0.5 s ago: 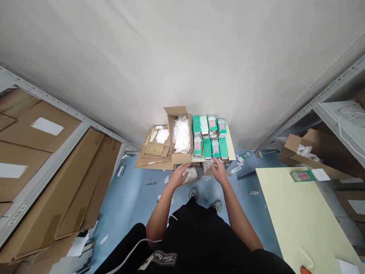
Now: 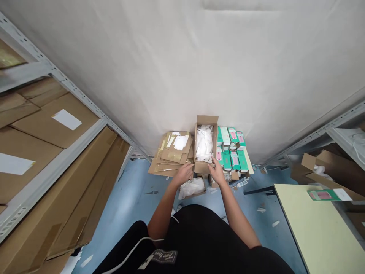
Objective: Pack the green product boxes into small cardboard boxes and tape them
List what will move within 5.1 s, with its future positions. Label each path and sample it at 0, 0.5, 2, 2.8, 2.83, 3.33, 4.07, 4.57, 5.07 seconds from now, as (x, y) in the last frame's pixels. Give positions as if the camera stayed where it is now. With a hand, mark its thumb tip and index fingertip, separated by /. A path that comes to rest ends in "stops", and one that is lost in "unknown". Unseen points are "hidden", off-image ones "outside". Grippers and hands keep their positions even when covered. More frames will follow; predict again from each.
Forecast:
small cardboard box: (176, 146) (176, 147) (171, 156) (236, 179) (242, 181) (301, 205) (327, 215) (338, 228) (338, 232)
left hand: (191, 172)/(194, 164) (166, 159)/(165, 155) (150, 173)/(154, 168) (217, 197)/(218, 178) (222, 198)/(223, 179) (275, 198)/(279, 187) (313, 207)/(321, 205) (352, 245)/(345, 227) unknown
right hand: (209, 166)/(209, 156) (179, 168)/(180, 160) (179, 174)/(180, 168) (259, 219)/(260, 202) (265, 223)/(266, 205) (321, 253)/(326, 242) (336, 256)/(341, 256) (341, 248)/(346, 245) (362, 264)/(363, 257)

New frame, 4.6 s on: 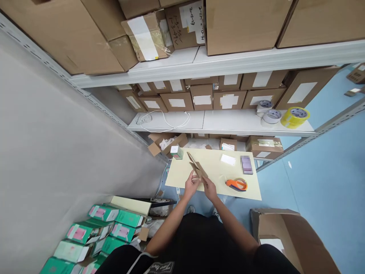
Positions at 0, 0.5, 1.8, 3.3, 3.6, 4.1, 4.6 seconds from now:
orange tape dispenser: (237, 184) (237, 184) (237, 184) (236, 182) (236, 181) (210, 171) (208, 170)
small cardboard box: (197, 167) (197, 171) (194, 172) (202, 172) stops
right hand: (202, 184)/(202, 177) (209, 177)/(207, 171) (201, 174)/(204, 174) (234, 189)/(234, 185) (230, 183)/(235, 181) (209, 176)/(212, 170) (206, 173)/(208, 170)

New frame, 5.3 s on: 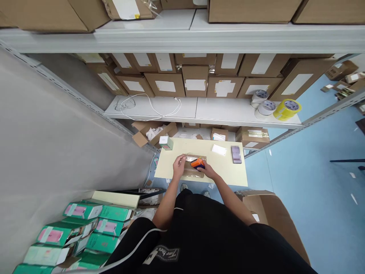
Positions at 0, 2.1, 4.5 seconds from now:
orange tape dispenser: (197, 164) (190, 160) (216, 164)
left hand: (185, 157)/(186, 156) (187, 168)/(187, 157) (187, 168)/(186, 155)
right hand: (198, 167)/(199, 160) (192, 164)/(198, 161) (208, 162)/(210, 162)

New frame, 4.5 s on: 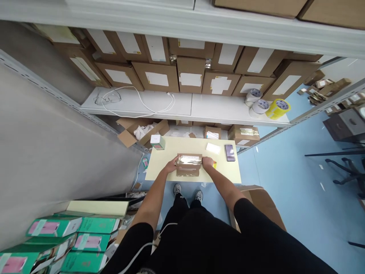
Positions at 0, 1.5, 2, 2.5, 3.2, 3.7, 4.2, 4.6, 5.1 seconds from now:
orange tape dispenser: (213, 164) (221, 170) stops
small cardboard box: (189, 164) (190, 160) (190, 165) (193, 154) (192, 157) (191, 156) (181, 173) (172, 182) (153, 222)
left hand: (183, 169)/(181, 156) (180, 156)/(174, 154) (184, 167)/(176, 159) (185, 164)/(181, 153) (185, 163)/(184, 160) (181, 164)/(183, 165) (170, 181)/(173, 179) (169, 199)/(171, 196) (157, 244)/(158, 239)
right hand: (205, 162)/(206, 162) (201, 156)/(202, 157) (199, 168)/(203, 161) (201, 168)/(205, 157) (201, 162)/(201, 164) (198, 161)/(201, 149) (187, 166)/(188, 168) (183, 168)/(183, 155) (157, 200)/(151, 188)

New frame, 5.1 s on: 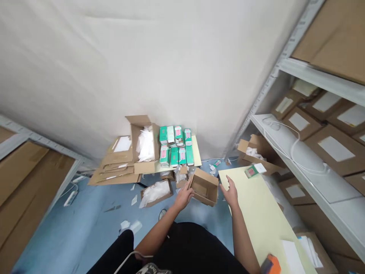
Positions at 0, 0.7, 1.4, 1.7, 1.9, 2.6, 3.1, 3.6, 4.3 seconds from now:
small cardboard box: (204, 187) (153, 184) (150, 180) (155, 177) (166, 176) (246, 197) (259, 207) (253, 203) (253, 203)
green product box: (254, 170) (254, 170) (254, 170) (254, 170) (254, 170) (254, 170) (254, 170) (254, 167) (262, 179)
bunch of white packing filler: hidden hidden (139, 155) (134, 152) (147, 164) (260, 202) (274, 202) (267, 182) (267, 182)
left hand: (192, 196)/(194, 195) (132, 194)/(133, 193) (128, 189)/(129, 189) (133, 186)/(134, 186) (148, 185)/(149, 185) (235, 198)/(236, 198) (248, 198)/(250, 199) (254, 168)/(257, 162) (259, 161)/(262, 158)
right hand: (221, 185)/(225, 176) (148, 164)/(148, 158) (147, 158)/(146, 157) (144, 156)/(143, 155) (157, 170)/(156, 163) (265, 219)/(274, 208) (278, 217)/(287, 213) (264, 171)/(266, 172) (273, 190)/(275, 192)

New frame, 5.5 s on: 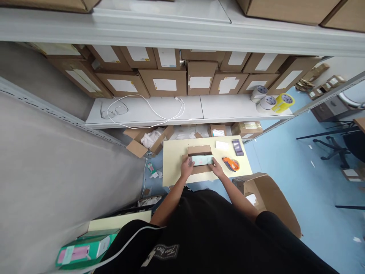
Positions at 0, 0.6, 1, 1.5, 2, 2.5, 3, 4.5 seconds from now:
small cardboard box: (201, 160) (201, 160) (200, 160) (202, 160) (199, 191) (173, 269) outside outside
green product box: (202, 161) (201, 161) (200, 160) (202, 162) (200, 193) (179, 265) outside outside
left hand: (194, 163)/(192, 156) (191, 166)/(191, 159) (196, 169)/(193, 162) (197, 173)/(198, 173) (204, 214)/(205, 210) outside outside outside
right hand: (209, 164)/(212, 158) (210, 166)/(212, 159) (209, 168)/(210, 160) (217, 167)/(216, 158) (214, 199)/(206, 190) (194, 263)/(177, 265) outside outside

